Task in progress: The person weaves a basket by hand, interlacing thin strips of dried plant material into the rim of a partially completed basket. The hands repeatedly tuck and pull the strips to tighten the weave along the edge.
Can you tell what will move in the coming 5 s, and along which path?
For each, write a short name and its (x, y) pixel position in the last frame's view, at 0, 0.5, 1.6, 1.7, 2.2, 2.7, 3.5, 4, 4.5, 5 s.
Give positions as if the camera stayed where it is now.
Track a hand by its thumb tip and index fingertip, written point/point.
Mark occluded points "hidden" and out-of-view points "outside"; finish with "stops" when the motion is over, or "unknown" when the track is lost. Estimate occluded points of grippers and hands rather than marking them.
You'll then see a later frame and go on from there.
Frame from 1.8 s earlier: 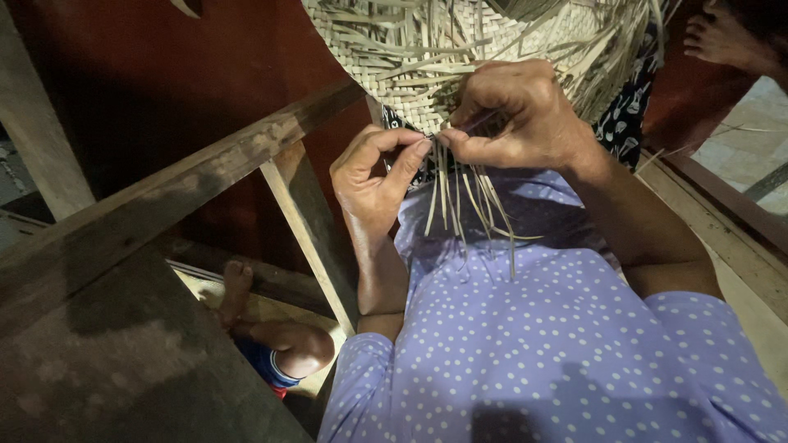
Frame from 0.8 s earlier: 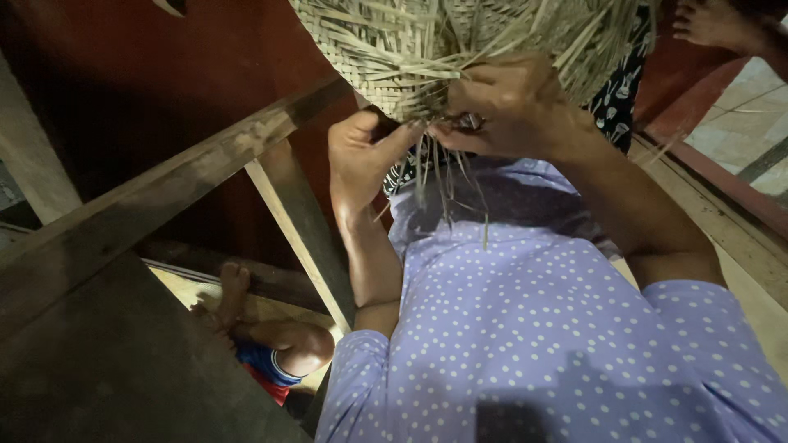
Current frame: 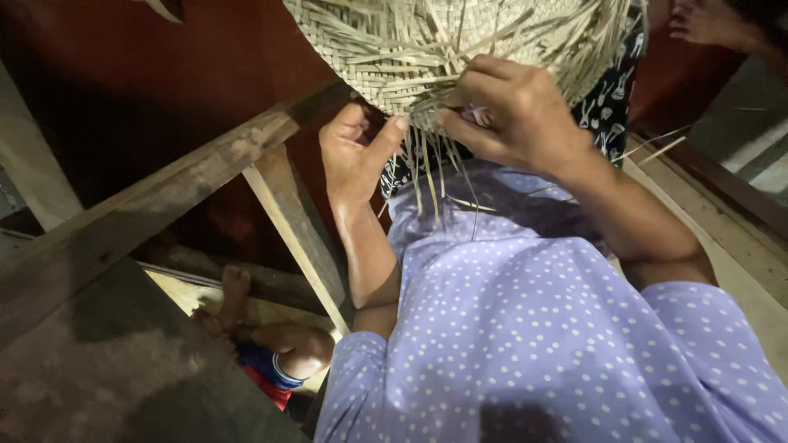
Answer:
woven straw basket: (462, 37) (463, 38) (455, 40) (459, 40) (465, 37) (462, 38) (468, 36) outside outside outside
small purple tool: (475, 116) hidden hidden hidden hidden hidden (463, 107) stops
left hand: (404, 116)/(377, 146) (412, 121)/(401, 120) (383, 95)/(389, 122) (386, 95)/(397, 103) (411, 103)/(407, 109) (410, 104)/(410, 127) (398, 104)/(404, 129) (411, 109)/(419, 128) (409, 128)/(408, 129) (414, 144)/(415, 154)
right hand: (440, 113)/(458, 110) (437, 107)/(455, 102) (453, 102)/(474, 91) (443, 99)/(468, 93) (430, 92)/(449, 89) (429, 104)/(449, 100) (420, 109)/(439, 102) (425, 117)/(450, 102) (435, 123)/(457, 110) (418, 132)/(439, 129)

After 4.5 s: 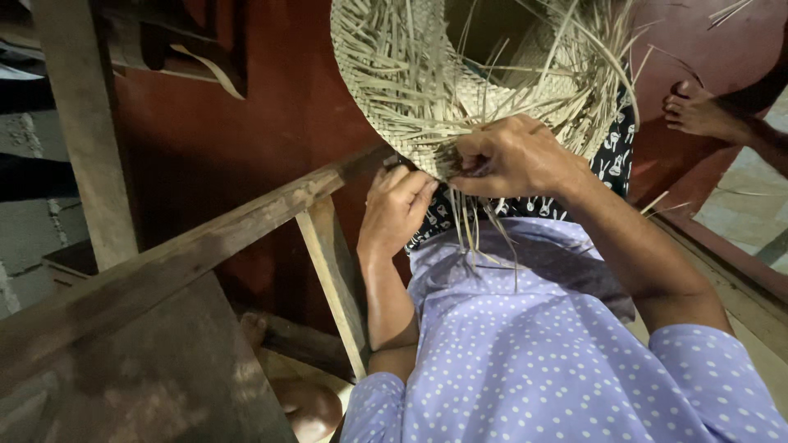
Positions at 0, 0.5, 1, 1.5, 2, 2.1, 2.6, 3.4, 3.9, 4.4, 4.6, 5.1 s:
woven straw basket: (480, 76) (479, 84) (473, 97) (476, 100) (476, 102) (477, 103) (477, 107) (480, 107) (475, 111) (479, 115) (482, 119) (471, 129)
small purple tool: (481, 166) (479, 170) (484, 161) (486, 160) (486, 159) (487, 160) (483, 166) (490, 162) (485, 167) (490, 183) (495, 182) (505, 181)
left hand: (434, 186)/(433, 187) (439, 198)/(439, 207) (442, 190)/(439, 183) (403, 231)/(407, 223) (437, 266)/(438, 252) (435, 208)/(433, 204) (440, 187)/(434, 182) (454, 194)/(436, 183) (451, 192)/(434, 181) (458, 195)/(443, 196) (445, 187)/(417, 191) (427, 187)/(393, 212)
right hand: (457, 182)/(475, 173) (443, 188)/(460, 186) (452, 174)/(461, 173) (451, 171)/(463, 171) (446, 174)/(463, 170) (443, 173)/(467, 171) (445, 174)/(474, 176) (459, 177)/(469, 175) (455, 179)/(465, 180) (462, 189)/(472, 181) (459, 189)/(482, 184) (486, 180)/(510, 166)

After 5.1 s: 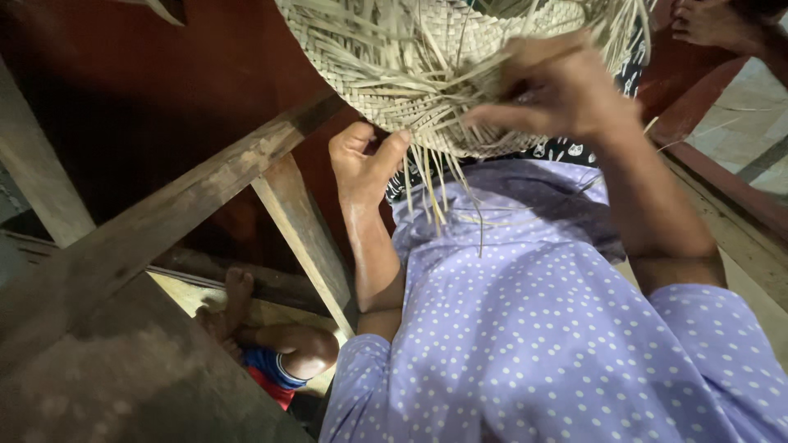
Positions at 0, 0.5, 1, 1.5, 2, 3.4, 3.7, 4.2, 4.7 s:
woven straw basket: (456, 55) (466, 49) (464, 48) (462, 47) (465, 47) (458, 53) (358, 92) (363, 155) (460, 92)
small purple tool: (497, 121) (510, 119) hidden hidden hidden (463, 121) (462, 134) (461, 153) (459, 169)
left hand: (405, 132)/(367, 164) (400, 118)/(393, 142) (401, 119)/(402, 128) (405, 117)/(411, 129) (396, 125)/(405, 139) (387, 175)/(386, 170) (364, 209)/(363, 210) (361, 303)/(362, 296) (404, 227)/(402, 220)
right hand: (474, 121)/(502, 102) (457, 127)/(481, 124) (434, 110)/(465, 111) (432, 120)/(453, 117) (434, 112)/(442, 116) (413, 140)/(441, 137) (364, 208)/(377, 202) (358, 247)/(366, 242) (425, 179)/(429, 169)

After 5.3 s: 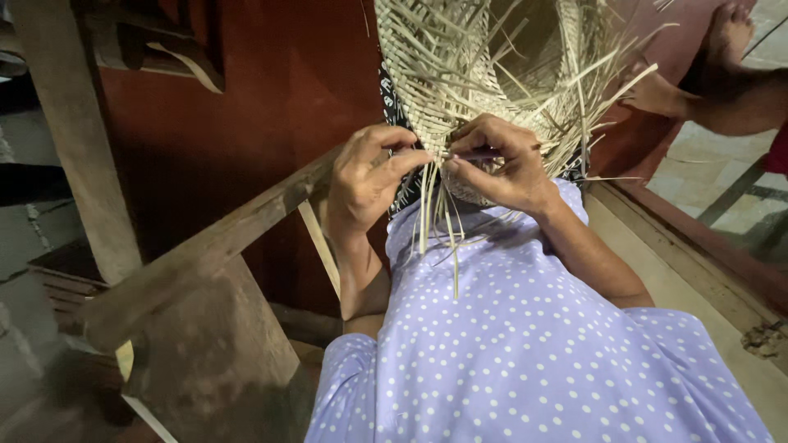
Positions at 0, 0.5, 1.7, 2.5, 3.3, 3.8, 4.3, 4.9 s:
woven straw basket: (490, 74) (502, 75) (494, 87) (494, 84) (494, 91) (488, 110) (493, 104) (496, 103)
left hand: (414, 153)/(431, 155) (414, 230)/(431, 204) (432, 173)/(422, 163) (435, 168)/(426, 161) (428, 156)/(405, 144) (403, 141)/(402, 157) (417, 170)/(408, 165) (426, 152)/(425, 163)
right hand: (444, 162)/(450, 152) (444, 165)/(452, 157) (437, 166)/(454, 159) (439, 163)/(457, 161) (437, 164)/(455, 157) (490, 167)/(516, 166) (448, 172)/(460, 172) (442, 170)/(449, 170)

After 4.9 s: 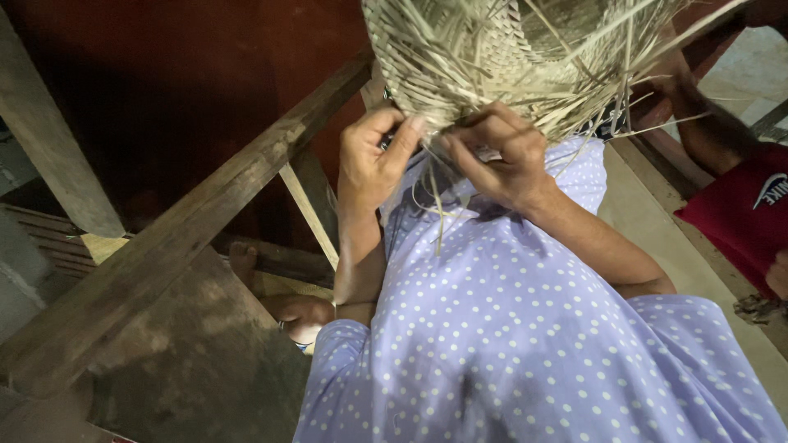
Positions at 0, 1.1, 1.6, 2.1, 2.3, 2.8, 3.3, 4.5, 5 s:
left hand: (423, 118)/(421, 131) (426, 124)/(414, 140) (426, 119)/(427, 136) (418, 122)/(418, 152) (423, 124)/(427, 150) (436, 155)/(434, 166) (430, 163)/(436, 153) (432, 138)/(428, 131) (457, 153)/(437, 138)
right hand: (441, 138)/(450, 139) (446, 140)/(457, 145) (451, 138)/(462, 134) (443, 136)/(454, 133) (442, 132)/(457, 127) (453, 136)/(465, 132) (460, 138)/(467, 123) (445, 129)/(481, 132) (448, 137)/(467, 130)

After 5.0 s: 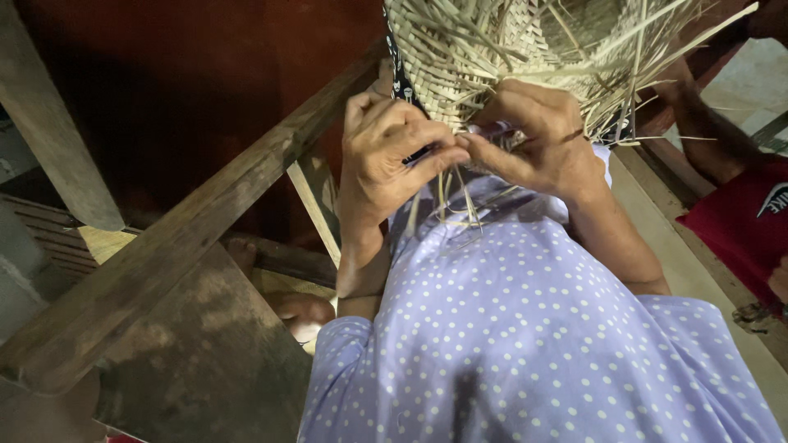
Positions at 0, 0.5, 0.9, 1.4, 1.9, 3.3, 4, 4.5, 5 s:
small purple tool: (490, 128) (527, 130) (551, 131) hidden hidden (490, 127) (503, 121) (507, 119) (501, 122)
left hand: (470, 153)/(451, 136) (446, 123)/(437, 133) (432, 103)/(422, 114) (433, 128)/(430, 124) (440, 120)/(434, 129) (458, 145)/(445, 159) (449, 130)/(462, 126) (435, 179)/(437, 170) (443, 130)/(434, 127)
right hand: (462, 136)/(481, 130) (459, 143)/(482, 136) (511, 133)/(551, 128) (461, 136)/(483, 136) (461, 133)/(487, 138) (467, 129)/(484, 133) (473, 121)/(491, 127) (471, 127)/(492, 120) (465, 114)/(490, 125)

